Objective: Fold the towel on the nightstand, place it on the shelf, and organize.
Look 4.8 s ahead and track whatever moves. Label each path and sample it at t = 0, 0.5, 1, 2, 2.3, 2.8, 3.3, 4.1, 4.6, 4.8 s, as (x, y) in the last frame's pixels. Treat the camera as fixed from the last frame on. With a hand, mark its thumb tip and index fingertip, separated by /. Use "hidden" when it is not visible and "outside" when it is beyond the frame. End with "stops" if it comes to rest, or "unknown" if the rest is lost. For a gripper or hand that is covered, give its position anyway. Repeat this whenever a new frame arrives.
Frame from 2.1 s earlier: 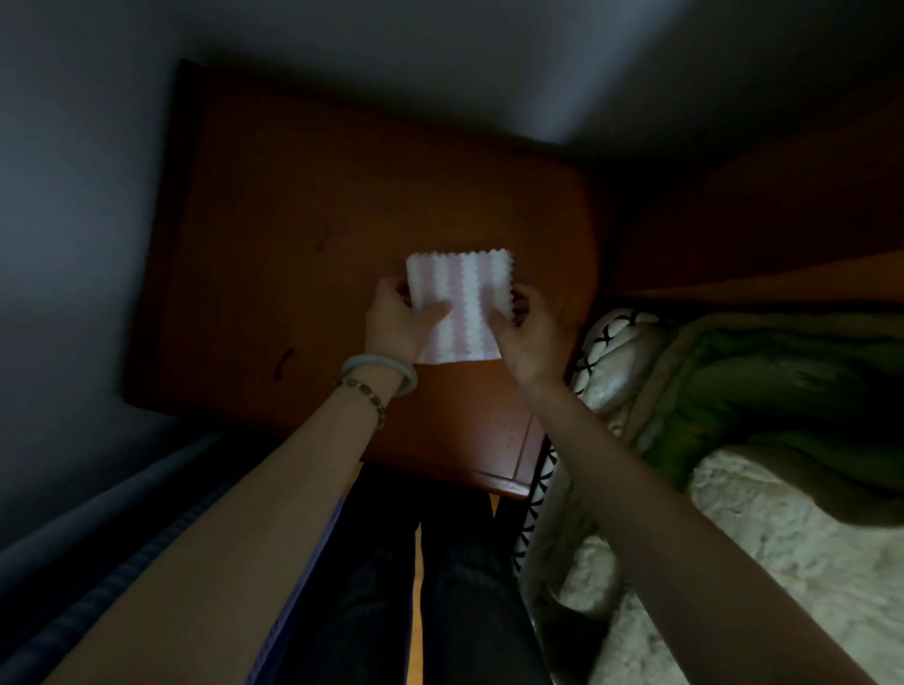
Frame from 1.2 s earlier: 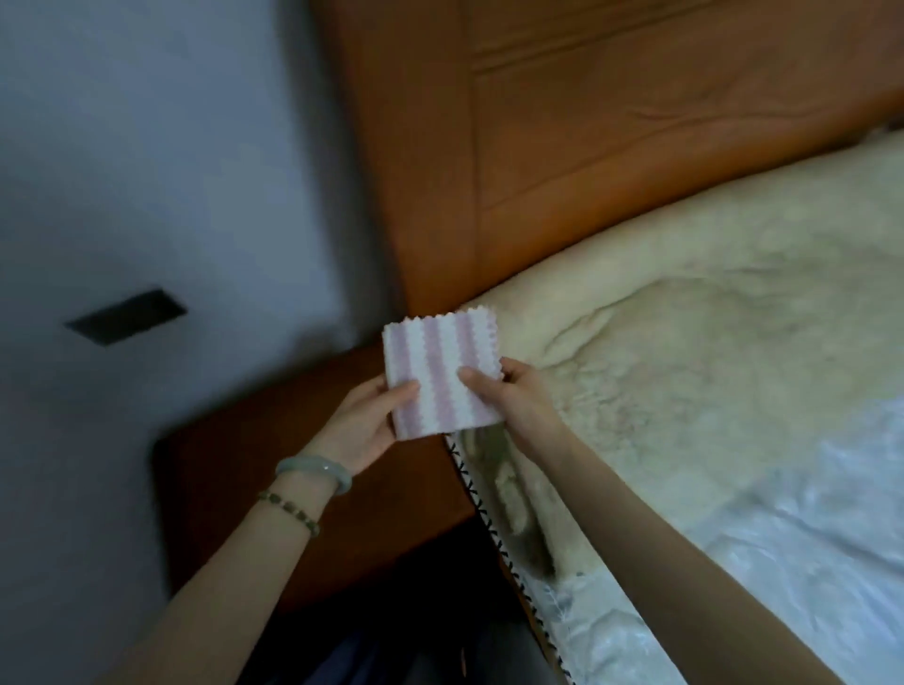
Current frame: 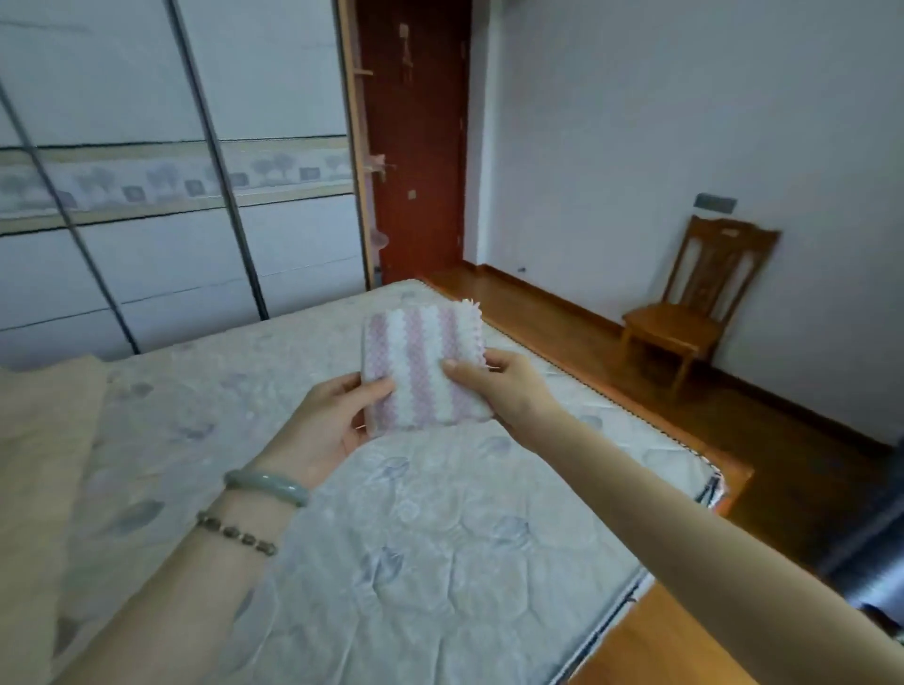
pink and white striped towel: (425, 367) (799, 351) outside (890, 217) (816, 206) (721, 186) (644, 171) (532, 161) (480, 154) (466, 152)
left hand: (393, 384)/(404, 380) (767, 346)/(776, 346) (875, 272)/(881, 272) (880, 211)/(873, 214) (808, 202)/(805, 203) (718, 185)/(712, 189) (643, 171)/(638, 174) (528, 162)/(528, 163) (476, 155)/(474, 157) (462, 152)/(461, 154)
right hand: (438, 364)/(452, 381) (826, 359)/(815, 360) outside outside/(894, 222) (829, 203)/(818, 207) (730, 180)/(722, 184) (650, 167)/(643, 171) (537, 158)/(533, 161) (485, 150)/(482, 153) (470, 148)/(467, 151)

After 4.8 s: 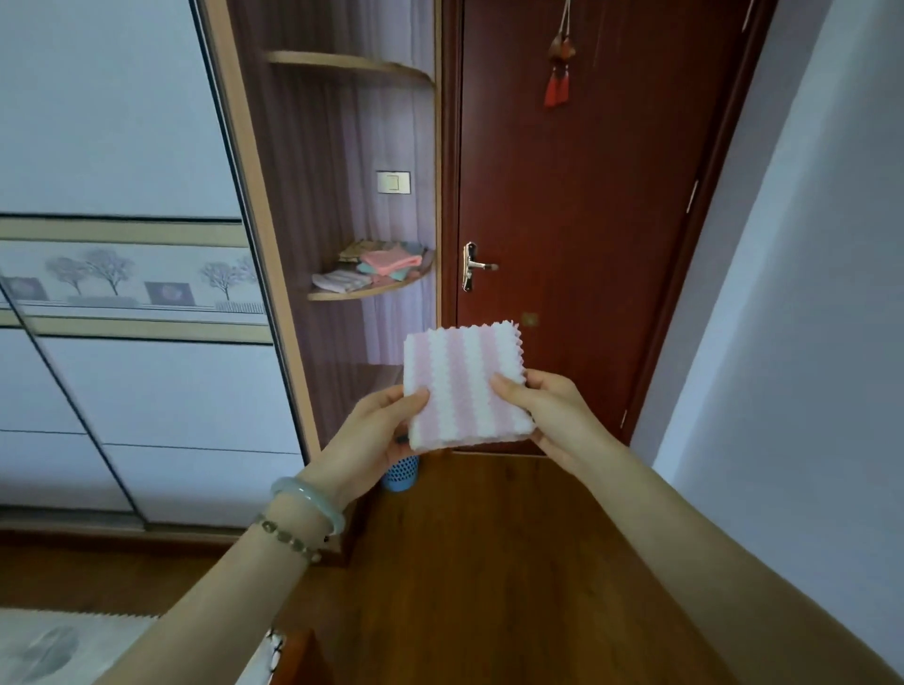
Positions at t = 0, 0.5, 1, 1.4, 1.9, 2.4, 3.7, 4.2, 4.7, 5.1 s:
pink and white striped towel: (466, 387) (452, 277) (441, 250) (404, 232) (347, 248) (344, 267) (346, 270) (351, 244) (356, 217) (373, 210)
pink and white striped towel: (340, 281) (340, 281) (340, 281) (340, 281) (340, 281) (340, 281) (358, 288) (362, 260) (365, 231) (378, 225)
left hand: (427, 392)/(442, 390) (431, 282)/(436, 292) (425, 257)/(431, 257) (391, 242)/(393, 244) (335, 256)/(333, 266) (333, 280)/(330, 288) (328, 269)/(326, 283) unknown
right hand: (492, 378)/(485, 377) (466, 275)/(463, 277) (450, 251)/(446, 255) (409, 232)/(403, 234) (350, 256)/(349, 253) (350, 276)/(348, 270) (351, 273)/(358, 265) unknown

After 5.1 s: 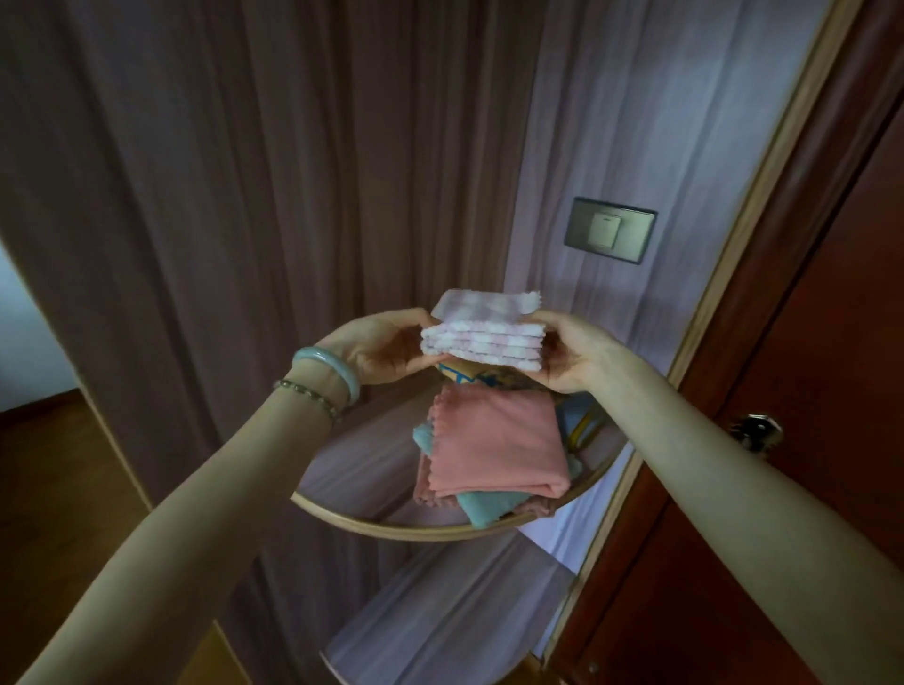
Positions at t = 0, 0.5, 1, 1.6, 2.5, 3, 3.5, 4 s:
pink and white striped towel: (486, 311) (523, 323) (498, 328) (493, 333) (493, 328) (506, 323) stops
pink and white striped towel: (484, 353) (512, 356) (492, 363) (487, 371) (480, 361) (495, 351) stops
salmon pink cloth: (497, 441) (497, 441) (497, 441) (497, 441) (497, 441) (493, 441) (495, 440) (513, 380)
left hand: (438, 331)/(447, 330) (476, 318)/(480, 317) (483, 331)/(483, 339) (470, 328)/(472, 328) (441, 359)/(443, 360) (445, 413)/(443, 414) (465, 428)/(451, 423) (472, 362)/(480, 374)
right hand: (514, 321)/(504, 330) (540, 328)/(542, 328) (517, 329)/(516, 333) (530, 307)/(532, 301) (519, 334)/(517, 341) (524, 386)/(529, 389) (536, 431)/(546, 432) (537, 369)/(527, 368)

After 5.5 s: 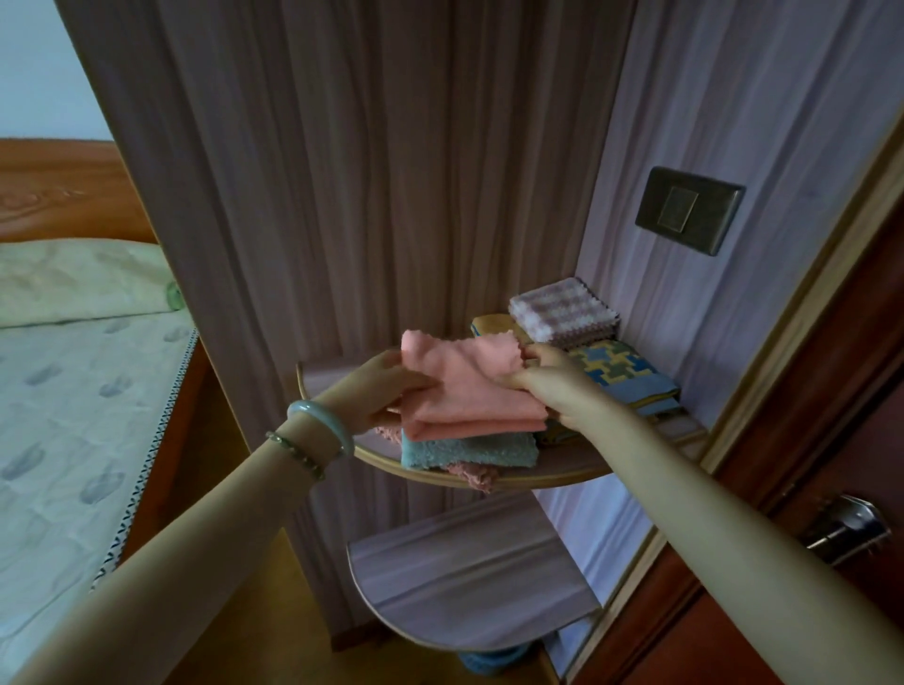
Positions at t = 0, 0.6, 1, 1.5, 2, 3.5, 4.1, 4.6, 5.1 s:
salmon pink cloth: (466, 384) (451, 401) (499, 319) (552, 304) (583, 286) (436, 390) (430, 410) (434, 407) (440, 403)
teal cloth: (469, 451) (469, 451) (495, 387) (547, 351) (572, 323) (453, 442) (445, 464) (452, 460) (445, 471)
dusty rose cloth: (475, 476) (475, 476) (475, 476) (458, 420) (467, 323) (461, 460) (445, 474) (453, 470) (438, 478)
left hand: (441, 377)/(438, 372) (437, 398)/(418, 420) (473, 303)/(473, 315) (436, 394)/(411, 374) (438, 301)/(435, 300) (395, 399)/(394, 415) (443, 433)/(420, 366) (424, 393)/(385, 364) (430, 378)/(428, 394)
right hand: (489, 378)/(497, 358) (464, 412)/(463, 378) (532, 323)/(500, 338) (575, 317)/(568, 316) (615, 294)/(605, 295) (460, 392)/(469, 370) (437, 401)/(435, 362) (451, 395)/(462, 354) (466, 401)/(476, 415)

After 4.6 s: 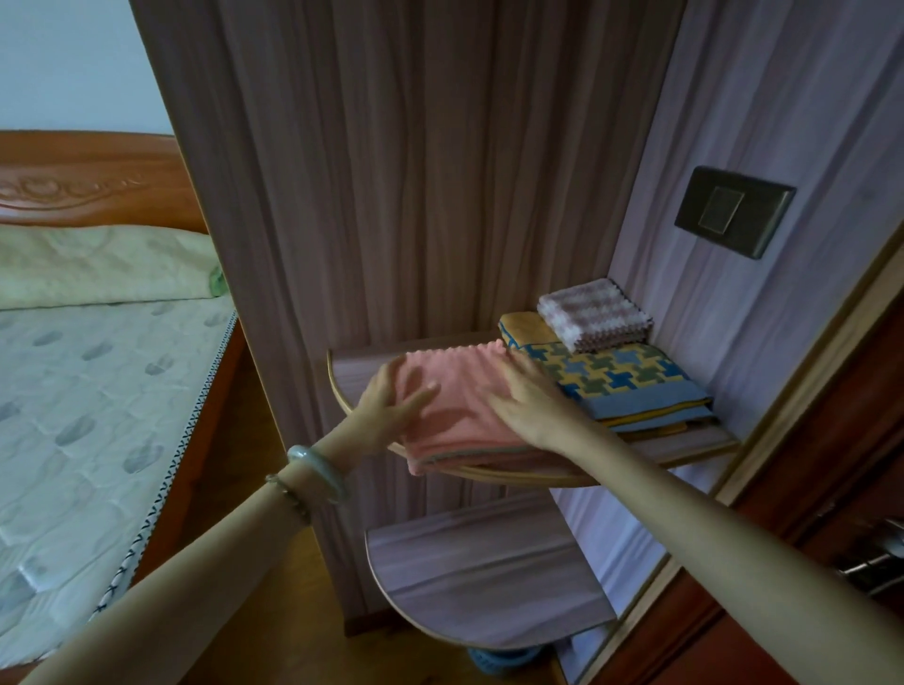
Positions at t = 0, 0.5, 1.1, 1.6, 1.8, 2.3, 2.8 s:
salmon pink cloth: (458, 400) (464, 397) (577, 316) (648, 354) (642, 351) stops
teal cloth: (473, 453) (465, 463) (563, 382) (614, 393) (606, 390) (608, 407) hidden
dusty rose cloth: (473, 463) (458, 470) (572, 395) (610, 412) (603, 407) (612, 424) hidden
left hand: (449, 385)/(412, 355) (455, 370)/(453, 387) (559, 282)/(571, 308) (605, 337)/(610, 335) (604, 333)/(597, 318) (622, 340)/(651, 325) (596, 353)/(629, 338)
right hand: (475, 389)/(489, 350) (490, 396)/(499, 411) (633, 300)/(612, 309) (689, 368)/(703, 364) (680, 374)/(690, 368) (632, 351)/(665, 329) (610, 374)/(643, 352)

